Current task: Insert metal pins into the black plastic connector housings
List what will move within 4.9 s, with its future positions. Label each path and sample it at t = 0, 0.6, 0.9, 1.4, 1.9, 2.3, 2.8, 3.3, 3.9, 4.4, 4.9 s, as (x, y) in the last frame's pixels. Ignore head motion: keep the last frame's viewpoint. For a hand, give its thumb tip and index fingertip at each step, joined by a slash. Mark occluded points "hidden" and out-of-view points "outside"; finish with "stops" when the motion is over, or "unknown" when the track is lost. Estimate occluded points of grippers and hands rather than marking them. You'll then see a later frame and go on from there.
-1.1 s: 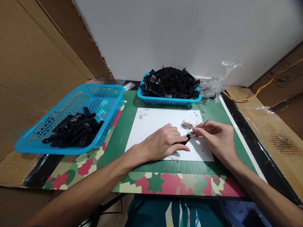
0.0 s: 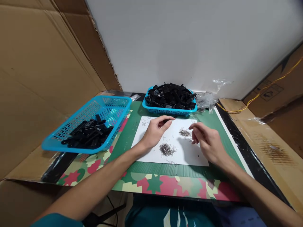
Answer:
black plastic connector housing: (166, 120) (167, 116) (168, 116) (175, 120) (175, 120) (176, 116) (180, 122) (180, 122) (181, 123) (181, 135) (185, 142)
thin metal tool: hidden hidden hidden hidden hidden (191, 133) (189, 140) (189, 140) (188, 138) (190, 141) (190, 136)
left hand: (173, 121)/(175, 120) (169, 120)/(171, 123) (170, 122)/(172, 125) (176, 128)/(177, 130) (176, 129)/(177, 132) (174, 127)/(175, 125) (177, 132)/(175, 118) (177, 133)/(176, 120) (176, 133)/(180, 122) (180, 137)/(183, 129) (179, 146)/(179, 142)
right hand: (194, 128)/(189, 131) (175, 136)/(174, 139) (178, 130)/(176, 131) (178, 128)/(177, 130) (180, 129)/(177, 129) (184, 129)/(184, 131) (182, 131)/(181, 134) (181, 133)/(180, 135) (181, 134)/(178, 135) (184, 138)/(183, 140) (189, 136)/(182, 136)

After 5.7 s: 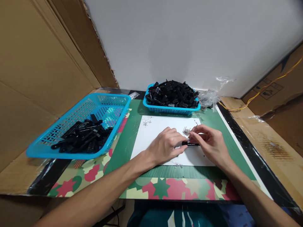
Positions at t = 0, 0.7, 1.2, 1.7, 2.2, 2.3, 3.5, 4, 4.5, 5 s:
black plastic connector housing: (190, 144) (193, 160) (193, 160) (195, 160) (196, 157) (197, 150) (190, 144) (192, 144) (192, 127) (169, 72)
thin metal tool: (196, 128) (203, 126) (209, 125) (209, 124) (208, 126) (209, 126) (198, 133) (199, 133) hidden hidden
left hand: (187, 147)/(187, 144) (186, 143)/(185, 145) (189, 159)/(189, 152) (188, 157)/(190, 151) (189, 154)/(195, 150) (189, 150)/(192, 146) (190, 147)/(187, 149) (189, 147)/(188, 144) (180, 129)/(183, 125) (165, 74)/(162, 73)
right hand: (190, 133)/(191, 136) (191, 139)/(192, 141) (205, 128)/(206, 129) (205, 126)/(204, 128) (202, 129)/(204, 132) (203, 129)/(205, 132) (192, 137)/(193, 140) (197, 134)/(198, 137) (209, 132)/(209, 132) (197, 142)/(194, 145)

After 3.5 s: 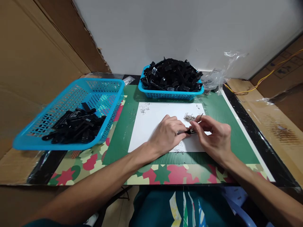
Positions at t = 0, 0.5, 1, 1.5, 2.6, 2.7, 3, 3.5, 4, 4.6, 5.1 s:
black plastic connector housing: (190, 131) (193, 130) (193, 112) (165, 44) hidden hidden hidden hidden hidden hidden hidden
black plastic connector housing: hidden hidden hidden hidden hidden hidden hidden hidden (97, 71) (192, 110) (186, 106)
left hand: (190, 134)/(187, 136) (189, 133)/(188, 131) (179, 116)/(182, 111) (160, 47)/(156, 47) (94, 113)/(88, 113) (93, 112)/(88, 113) (89, 110)/(79, 111) (77, 108)/(77, 103) (98, 77)/(104, 73) (192, 113)/(185, 122) (191, 116)/(190, 116)
right hand: (193, 123)/(194, 127) (198, 120)/(199, 123) (213, 117)/(213, 117) (198, 129)/(195, 132) (205, 120)/(199, 122) (205, 120)/(200, 122) (209, 107)/(202, 111) (205, 106)/(201, 110) (203, 110)/(199, 113) (201, 111)/(201, 114) (197, 116)/(196, 119)

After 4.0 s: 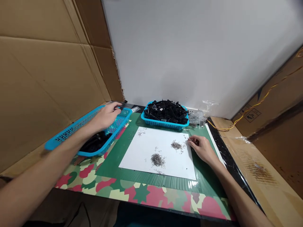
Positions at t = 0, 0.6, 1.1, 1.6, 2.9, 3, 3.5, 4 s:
black plastic connector housing: (121, 106) (176, 138) (172, 135) (174, 139) (173, 139) (173, 140) (175, 147) (176, 155)
left hand: (120, 110)/(124, 107) (173, 140)/(171, 147) (173, 142)/(175, 143) (176, 147)/(176, 149) (174, 148)/(174, 150) (174, 148)/(174, 151) (174, 150)/(178, 145) (179, 162)/(180, 157)
right hand: (189, 140)/(187, 142) (187, 141)/(188, 143) (179, 143)/(179, 146) (176, 147)/(177, 149) (177, 147)/(175, 147) (176, 148)/(175, 149) (184, 143)/(187, 147) (182, 155)/(183, 157)

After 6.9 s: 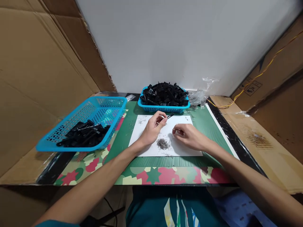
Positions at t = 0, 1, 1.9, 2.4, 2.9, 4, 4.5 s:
black plastic connector housing: (167, 117) (172, 118) (175, 120) (177, 121) (178, 122) (180, 138) (181, 138)
left hand: (168, 118)/(167, 119) (171, 121)/(173, 125) (172, 124)/(175, 128) (177, 130)/(174, 117) (176, 131)/(178, 120) (178, 140)/(177, 138) (177, 141)/(175, 140)
right hand: (176, 134)/(174, 137) (176, 129)/(174, 133) (180, 128)/(178, 128) (180, 128)/(178, 133) (178, 131)/(177, 135) (184, 135)/(178, 136) (182, 122)/(179, 124)

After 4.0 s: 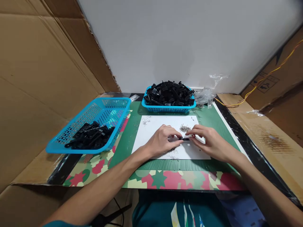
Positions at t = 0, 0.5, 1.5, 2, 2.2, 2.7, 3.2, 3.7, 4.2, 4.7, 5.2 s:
black plastic connector housing: (186, 139) (187, 139) (183, 141) (183, 140) (186, 135) (132, 83) (146, 100) hidden hidden hidden hidden
black plastic connector housing: hidden hidden hidden hidden hidden hidden hidden hidden hidden (100, 127) (95, 102)
thin metal tool: hidden hidden (190, 125) (195, 122) (197, 121) hidden hidden hidden hidden hidden hidden
left hand: (184, 142)/(183, 139) (183, 143)/(181, 142) (183, 144)/(180, 144) (183, 143)/(180, 143) (181, 139)/(180, 136) (129, 87)/(129, 90) (144, 103)/(141, 102) (98, 92)/(99, 86) (101, 132)/(97, 130) (101, 130)/(96, 128) (101, 96)/(92, 99)
right hand: (190, 137)/(184, 137) (188, 124)/(185, 126) (182, 132)/(185, 138) (183, 132)/(184, 138) (190, 122)/(188, 127) (199, 120)/(198, 122) (197, 124)/(196, 129) (201, 124)/(197, 124) (199, 126)/(195, 128) (198, 124)/(192, 127) (191, 130)/(191, 134)

